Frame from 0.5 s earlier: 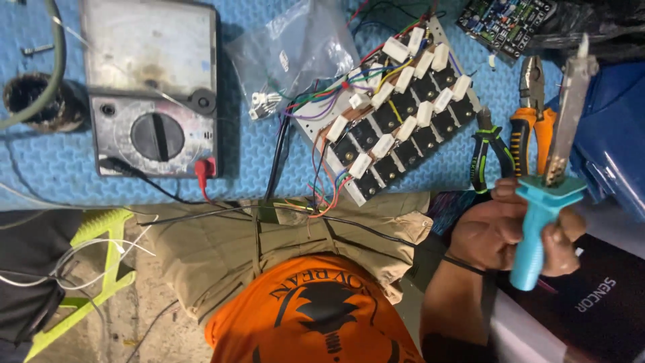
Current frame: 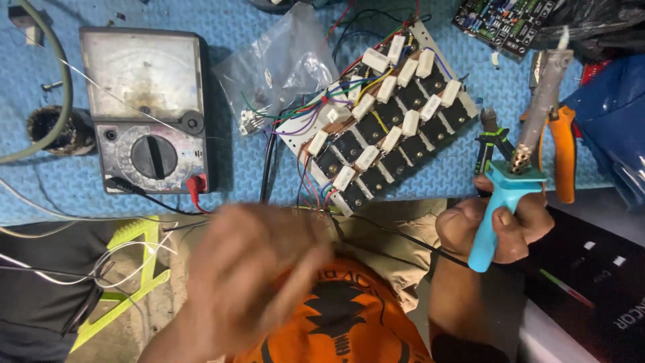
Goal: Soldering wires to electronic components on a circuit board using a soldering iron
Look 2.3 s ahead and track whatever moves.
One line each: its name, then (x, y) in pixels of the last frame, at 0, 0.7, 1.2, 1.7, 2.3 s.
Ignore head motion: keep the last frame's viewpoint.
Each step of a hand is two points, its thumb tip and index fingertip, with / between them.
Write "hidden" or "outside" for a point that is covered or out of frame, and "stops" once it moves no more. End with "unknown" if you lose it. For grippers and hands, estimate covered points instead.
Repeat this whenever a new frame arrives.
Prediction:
soldering iron with blue handle: (517, 171) (515, 170) (517, 167) (514, 166) (504, 168)
left hand: (319, 260)/(316, 247) (315, 166)/(316, 157) (315, 155)/(314, 159) (328, 157)/(318, 163) (330, 147)/(327, 167)

